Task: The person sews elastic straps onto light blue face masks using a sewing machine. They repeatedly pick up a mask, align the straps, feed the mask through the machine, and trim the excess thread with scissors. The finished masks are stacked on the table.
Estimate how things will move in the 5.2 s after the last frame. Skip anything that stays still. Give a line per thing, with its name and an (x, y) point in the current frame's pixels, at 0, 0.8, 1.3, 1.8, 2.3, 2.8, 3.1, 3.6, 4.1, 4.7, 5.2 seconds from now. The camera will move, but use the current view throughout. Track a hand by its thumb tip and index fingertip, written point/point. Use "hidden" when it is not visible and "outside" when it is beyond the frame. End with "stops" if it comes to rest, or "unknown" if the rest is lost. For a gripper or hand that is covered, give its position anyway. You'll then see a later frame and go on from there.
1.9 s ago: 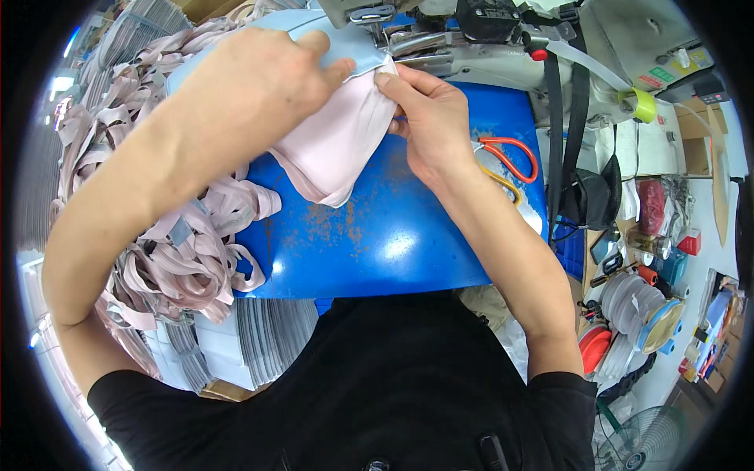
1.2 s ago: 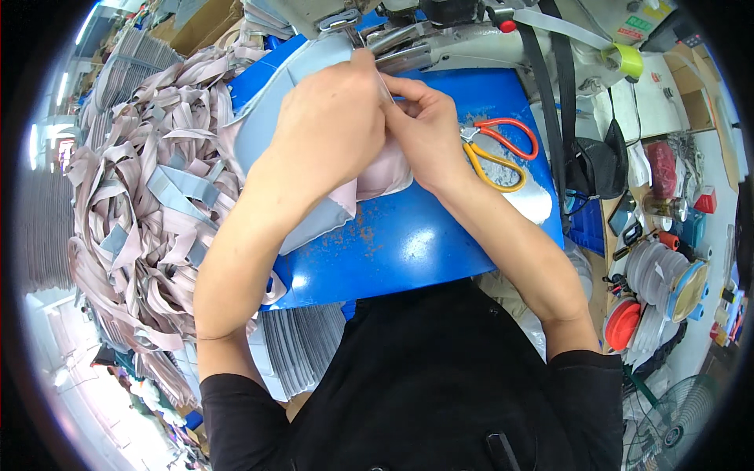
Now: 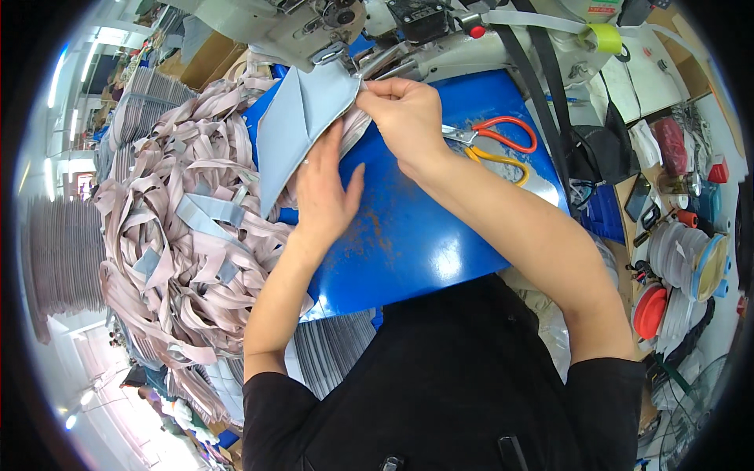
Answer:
light blue fabric pouch with pink inside: (300, 118) (316, 152) (300, 154) (294, 162) (353, 179) (338, 182) (319, 147) (286, 107) (294, 105) (272, 114) (290, 162)
left hand: (348, 159)/(340, 123) (295, 140)/(328, 85) (278, 118)/(334, 86) (333, 128)/(340, 96) (403, 150)/(388, 123) (428, 237)/(439, 214) (403, 194)/(409, 170) (346, 117)/(363, 92) (281, 142)/(335, 101) (288, 126)/(318, 95) (361, 139)/(358, 113)
right hand: (358, 94)/(359, 90) (360, 118)/(353, 102) (364, 106)/(359, 100) (363, 96)/(358, 96) (428, 196)/(416, 169) (432, 207)/(419, 194) (403, 164)/(392, 157) (362, 96)/(357, 97) (347, 107)/(361, 94) (361, 104)/(361, 98) (370, 102)/(364, 96)

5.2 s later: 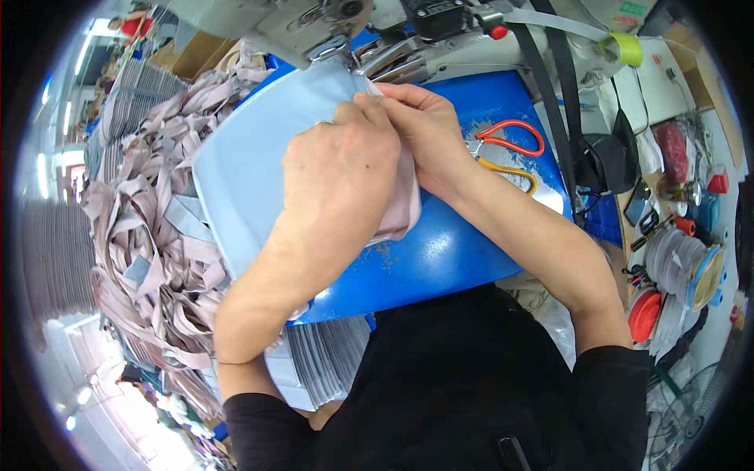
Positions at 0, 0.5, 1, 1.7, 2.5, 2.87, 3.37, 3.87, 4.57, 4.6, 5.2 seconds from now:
light blue fabric pouch with pink inside: (283, 165) (327, 145) (285, 148) (297, 108) (224, 136) (262, 171) (329, 188) (346, 174) (329, 167) stops
left hand: (361, 142)/(358, 113) (377, 190)/(370, 122) (378, 156)/(391, 130) (311, 139)/(332, 83) (322, 109)/(327, 98) (345, 110)/(340, 100) (378, 112)/(371, 99) (290, 184)/(276, 168) (250, 171)/(244, 154) (249, 171)/(243, 154) (272, 213)/(263, 187)
right hand: (372, 100)/(365, 93) (404, 171)/(396, 141) (390, 140)/(375, 128) (354, 101)/(353, 94) (360, 93)/(362, 91) (360, 93)/(360, 91) (377, 94)/(369, 93) (379, 144)/(384, 122) (416, 77)/(396, 83) (432, 72)/(411, 79) (406, 162)/(403, 139)

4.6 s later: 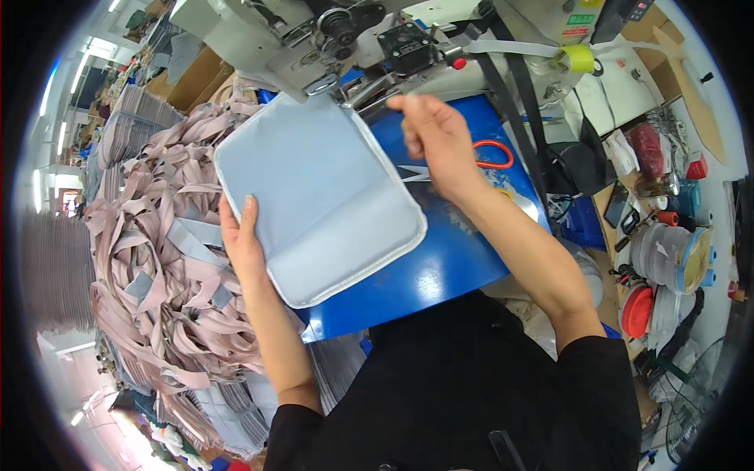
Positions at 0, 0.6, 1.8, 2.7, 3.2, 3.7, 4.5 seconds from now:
light blue fabric pouch with pink inside: (319, 194) (319, 196) (291, 138) (301, 186) (305, 185) (295, 66) hidden
scissors with red and yellow handles: (477, 160) (477, 160) (477, 160) (466, 174) (399, 158) (433, 168) (435, 175)
left hand: (249, 198)/(242, 183) (271, 236)/(261, 213) (248, 169)/(240, 153) (285, 228)/(263, 211) (284, 223)/(264, 207) (296, 74)/(279, 71) (115, 312)/(112, 316)
right hand: (406, 103)/(389, 111) (388, 184)/(385, 165) unknown

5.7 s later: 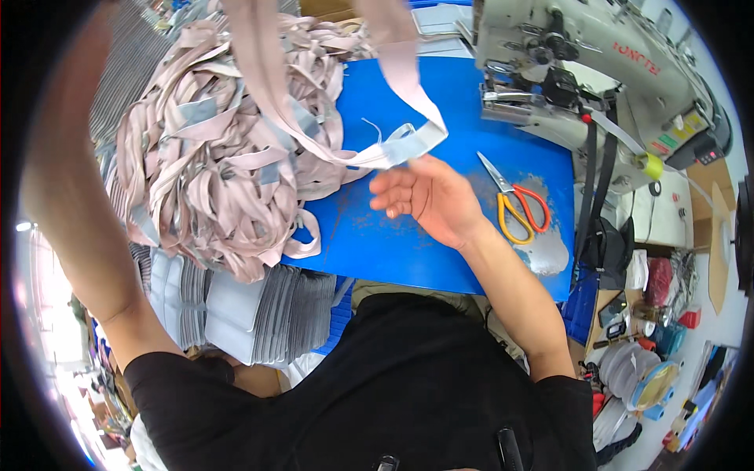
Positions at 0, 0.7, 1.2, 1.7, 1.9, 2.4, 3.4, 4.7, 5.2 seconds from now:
pink strap loop with blue patch: (353, 155) (405, 212) (414, 209) (416, 216) (415, 217) (419, 205) (430, 170) (454, 144) (474, 254)
light blue panel with mesh pocket: hidden hidden hidden hidden hidden (384, 193) (424, 224) (424, 195) (435, 155)
right hand: (415, 158)/(375, 163) (435, 189)/(455, 164) (439, 168)/(445, 138) (473, 192)/(467, 168) (459, 194)/(464, 164) (468, 170)/(454, 170) (456, 214)/(478, 221) (463, 179)/(456, 173) (485, 129)/(473, 129)

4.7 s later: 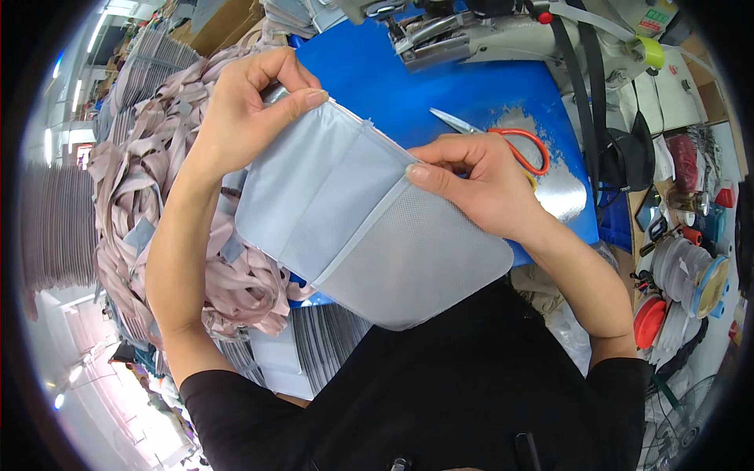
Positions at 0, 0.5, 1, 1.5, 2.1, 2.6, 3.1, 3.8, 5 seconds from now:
pink strap loop with blue patch: (379, 135) (463, 254) (449, 238) (434, 222) (439, 204) (415, 128) (424, 125) (446, 146) (421, 122)
light blue panel with mesh pocket: (371, 218) (370, 151) (372, 142) (379, 130) (348, 101) (310, 41) (292, 99) (363, 120) (332, 156)
left hand: (322, 101)/(293, 105) (347, 33)/(353, 17) (348, 22)/outside (364, 102)/(367, 43) (338, 187)/(409, 134) (305, 87)/(377, 56) (365, 94)/(394, 57) (356, 192)/(419, 136) (386, 97)/(399, 66)
right hand: (410, 174)/(402, 165) (412, 91)/(402, 94) (415, 71)/(407, 79) (418, 62)/(409, 71) (435, 123)/(418, 107) (405, 71)/(397, 72) (407, 75)/(397, 72) (441, 139)/(428, 103) (406, 75)/(398, 69)

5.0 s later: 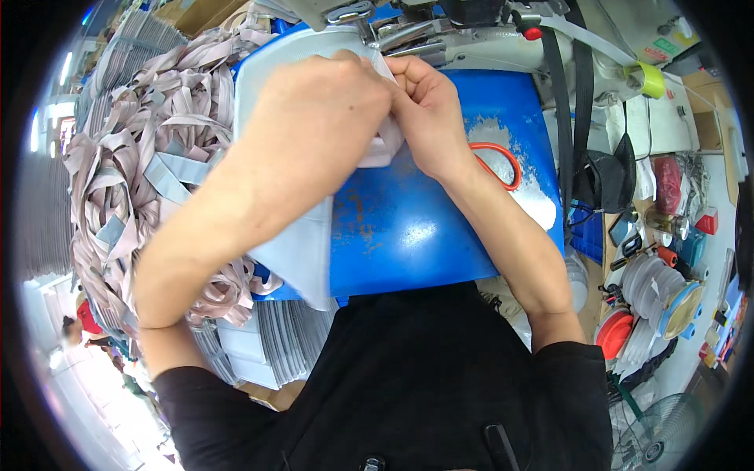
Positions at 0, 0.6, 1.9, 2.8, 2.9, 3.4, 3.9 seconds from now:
pink strap loop with blue patch: (384, 130) (399, 114) (385, 149) (358, 176) (364, 173) (403, 184) (379, 135)
light blue panel with mesh pocket: (289, 165) (351, 161) (281, 98) (313, 129) (320, 125) (324, 128) (307, 82)
left hand: (346, 105)/(363, 72) (338, 256)/(391, 214) (322, 99)/(351, 62) (296, 163)/(301, 115) (301, 165)/(305, 115) (383, 186)/(412, 157) (367, 131)/(388, 103)
right hand: (372, 79)/(365, 72) (390, 123)/(373, 107) (377, 78)/(369, 67) (359, 158)/(391, 152) (380, 146)/(395, 141) (405, 175)/(399, 154) (381, 107)/(372, 95)

